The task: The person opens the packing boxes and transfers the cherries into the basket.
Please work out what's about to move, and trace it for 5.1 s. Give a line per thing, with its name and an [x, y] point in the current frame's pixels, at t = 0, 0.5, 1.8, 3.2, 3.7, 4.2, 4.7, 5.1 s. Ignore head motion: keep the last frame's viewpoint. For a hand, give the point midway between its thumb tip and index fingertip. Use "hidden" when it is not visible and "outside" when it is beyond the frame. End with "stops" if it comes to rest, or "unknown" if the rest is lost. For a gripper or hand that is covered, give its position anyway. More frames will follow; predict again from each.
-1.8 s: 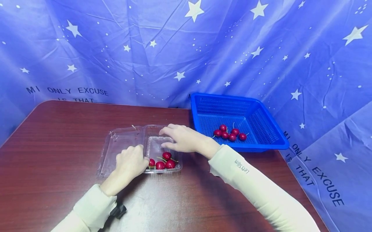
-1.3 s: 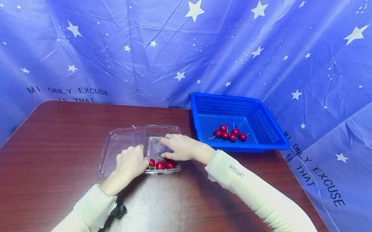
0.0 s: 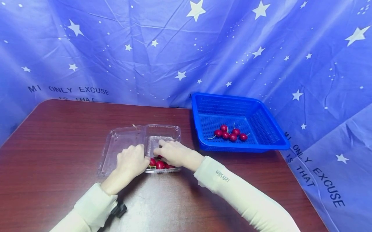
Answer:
red cherry with stem: [162, 157] [160, 156] [169, 130] [208, 105] [224, 103] [234, 105] [237, 112] [238, 117]
right hand: [162, 159] [161, 158] [171, 134] [209, 107] [225, 104] [236, 107] [240, 113] [241, 119]

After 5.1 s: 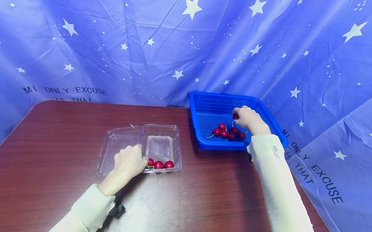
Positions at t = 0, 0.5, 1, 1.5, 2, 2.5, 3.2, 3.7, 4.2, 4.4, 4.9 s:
red cherry with stem: [236, 116] [234, 120] [228, 129] stops
right hand: [239, 117] [237, 122] [236, 125] [236, 124] [233, 124] [226, 117] [206, 111] [181, 121] [168, 137] [164, 147] [162, 162]

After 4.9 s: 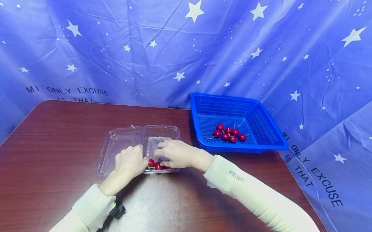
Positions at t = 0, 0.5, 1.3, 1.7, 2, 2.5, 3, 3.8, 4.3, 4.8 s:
red cherry with stem: [159, 166] [159, 165] [158, 161] [158, 160] [158, 158] [160, 158] [164, 154] [170, 143] [177, 131] [189, 119]
right hand: [163, 163] [163, 169] [162, 165] [161, 163] [162, 161] [163, 162] [165, 158] [170, 147] [176, 134] [188, 121]

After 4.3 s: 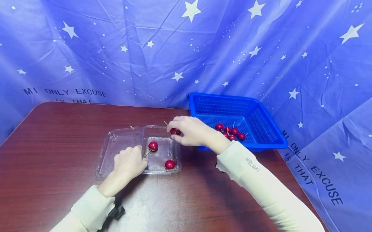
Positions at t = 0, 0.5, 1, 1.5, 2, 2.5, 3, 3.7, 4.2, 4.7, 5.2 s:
red cherry with stem: [176, 131] [187, 119] [198, 113] [213, 108] [223, 109] [232, 109] [240, 114] [243, 120] [243, 123] [233, 139] [233, 139]
right hand: [175, 134] [187, 121] [197, 114] [212, 110] [222, 110] [231, 112] [239, 116] [243, 122] stops

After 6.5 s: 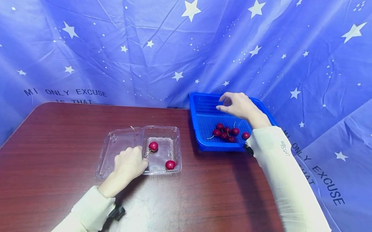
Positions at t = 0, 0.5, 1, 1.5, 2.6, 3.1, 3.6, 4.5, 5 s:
red cherry with stem: [153, 146] [153, 146] [153, 146] [153, 146] [153, 147] [155, 151] [156, 155] hidden hidden
right hand: [223, 105] [207, 104] [180, 117] [165, 134] [157, 155] [160, 155] [159, 155] [159, 156] [160, 152]

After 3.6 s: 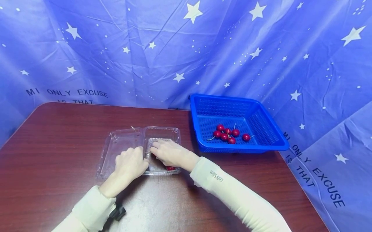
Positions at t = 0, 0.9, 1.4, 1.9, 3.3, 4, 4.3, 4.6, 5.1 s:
red cherry with stem: [156, 155] hidden hidden hidden [182, 115] [199, 106] [208, 105] [216, 103] [226, 106]
right hand: [159, 156] [160, 156] [161, 152] [163, 145] [183, 118] [200, 108] [208, 106] [215, 105] [227, 107]

